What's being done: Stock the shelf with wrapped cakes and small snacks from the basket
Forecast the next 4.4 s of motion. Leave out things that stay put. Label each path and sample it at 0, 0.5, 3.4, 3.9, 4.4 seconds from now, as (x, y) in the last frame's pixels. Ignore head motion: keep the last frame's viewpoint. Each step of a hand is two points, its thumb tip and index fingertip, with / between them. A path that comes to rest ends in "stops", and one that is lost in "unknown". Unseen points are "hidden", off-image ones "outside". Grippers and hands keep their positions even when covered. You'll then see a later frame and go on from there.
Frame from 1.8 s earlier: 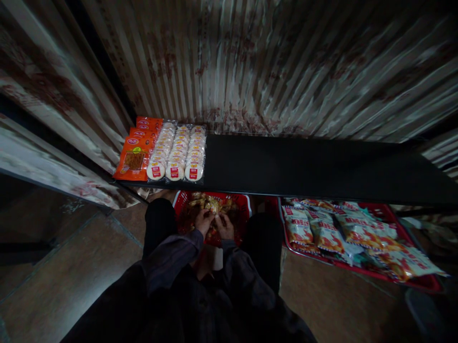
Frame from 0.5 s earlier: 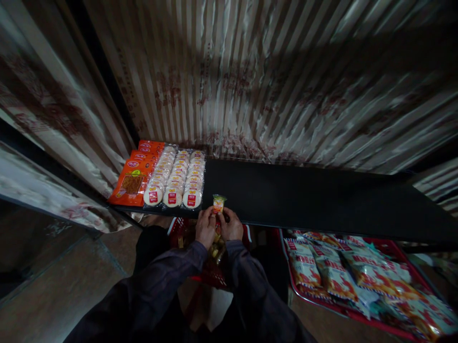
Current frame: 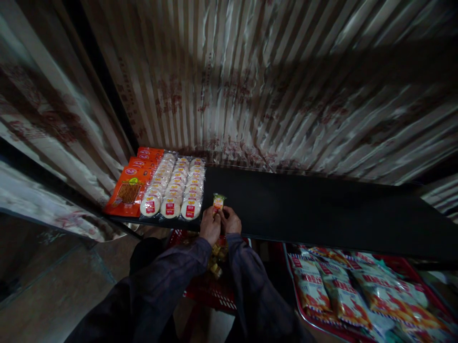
small yellow wrapped cake: (218, 203) (218, 190) hidden (209, 166) (209, 166)
left hand: (216, 215)/(216, 207) (218, 200)/(218, 195) unknown
right hand: (219, 210)/(219, 209) (219, 196)/(219, 195) unknown

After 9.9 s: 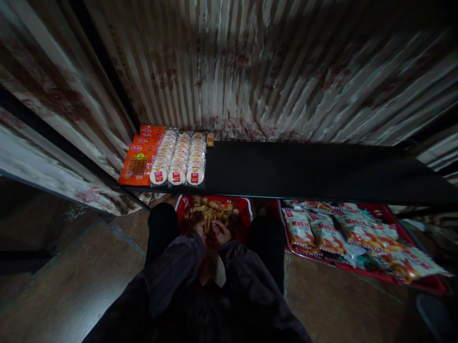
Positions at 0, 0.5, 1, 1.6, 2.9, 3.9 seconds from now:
small yellow wrapped cake: hidden (211, 218) (214, 216) (215, 208) (217, 178) (216, 166)
right hand: (213, 223)/(211, 223) (214, 222)/(214, 222) (216, 221)/(216, 218) (216, 213)/(216, 211) (220, 183)/(219, 183) (220, 171)/(219, 172)

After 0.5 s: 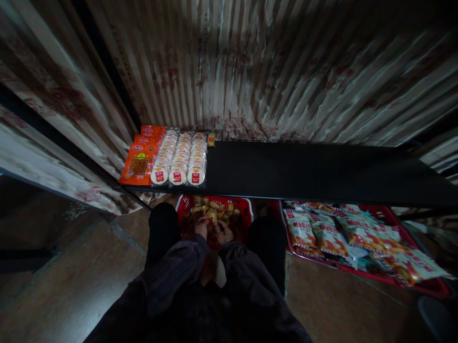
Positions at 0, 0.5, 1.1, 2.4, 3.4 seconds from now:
small yellow wrapped cake: (212, 218) (214, 216) (216, 208) (218, 178) (217, 167)
right hand: (215, 223)/(214, 223) (216, 222)/(217, 218) (217, 214)/(217, 211) (221, 184)/(220, 183) (221, 172)/(220, 172)

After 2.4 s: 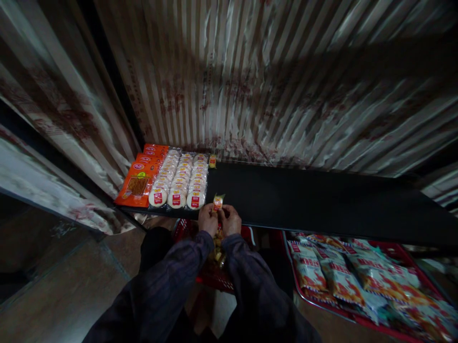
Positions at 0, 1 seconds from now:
small yellow wrapped cake: (218, 203) (217, 190)
left hand: (213, 213)/(216, 206) (218, 197)/(216, 192)
right hand: (221, 210)/(220, 208) (221, 196)/(220, 196)

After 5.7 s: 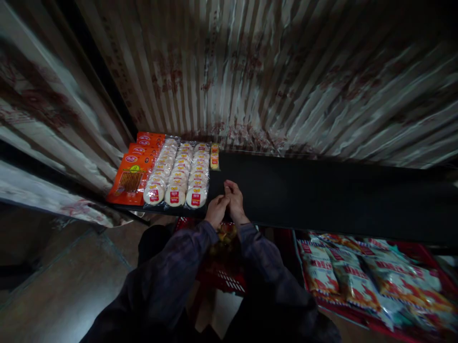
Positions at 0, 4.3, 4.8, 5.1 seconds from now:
small yellow wrapped cake: hidden (205, 252) (212, 249) (215, 253)
right hand: (226, 186)/(225, 182) (214, 252)/(210, 250) (211, 253)/(213, 246) (217, 251)/(217, 246)

